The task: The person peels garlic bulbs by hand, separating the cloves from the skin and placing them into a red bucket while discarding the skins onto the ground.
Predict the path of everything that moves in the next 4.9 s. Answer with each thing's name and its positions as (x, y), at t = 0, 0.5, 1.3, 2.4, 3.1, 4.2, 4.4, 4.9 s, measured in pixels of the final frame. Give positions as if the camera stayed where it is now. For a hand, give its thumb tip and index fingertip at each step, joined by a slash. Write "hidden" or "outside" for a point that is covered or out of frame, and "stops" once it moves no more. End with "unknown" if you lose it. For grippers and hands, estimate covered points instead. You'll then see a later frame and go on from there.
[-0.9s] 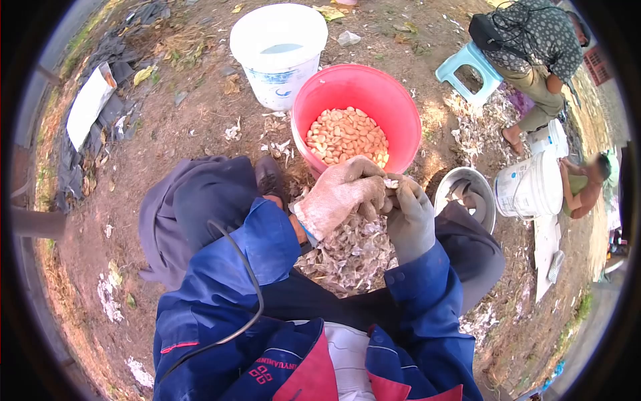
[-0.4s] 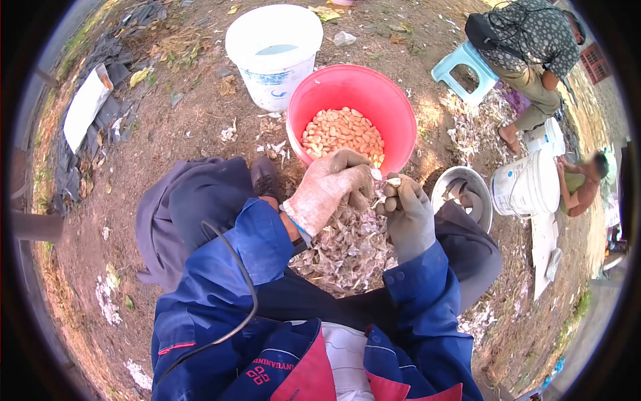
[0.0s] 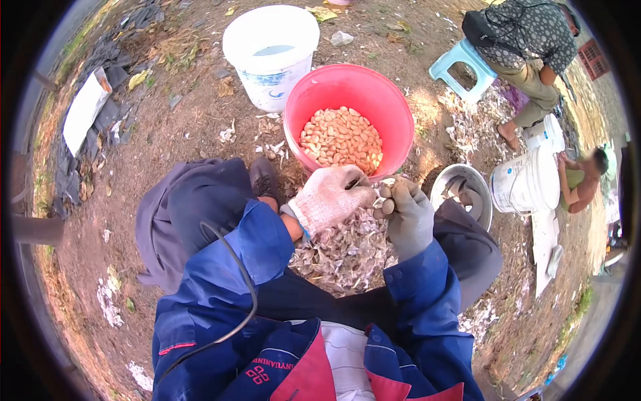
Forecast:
garlic clove: (388, 182) (378, 184) (378, 184) (375, 191) (375, 193) (375, 190) (378, 190) (392, 182)
left hand: (372, 198)/(365, 190) (374, 188)/(368, 191) (370, 188)/(368, 187) (370, 186)/(368, 190) (368, 194)/(365, 203) (363, 181)/(358, 182) (355, 172)/(350, 170) (347, 202)/(355, 202)
right hand: (403, 182)/(389, 183) (387, 188)/(375, 188) (383, 189)/(372, 185) (381, 194)/(375, 187) (380, 197)/(374, 189) (380, 192)/(372, 183) (384, 194)/(374, 184) (398, 186)/(386, 179)

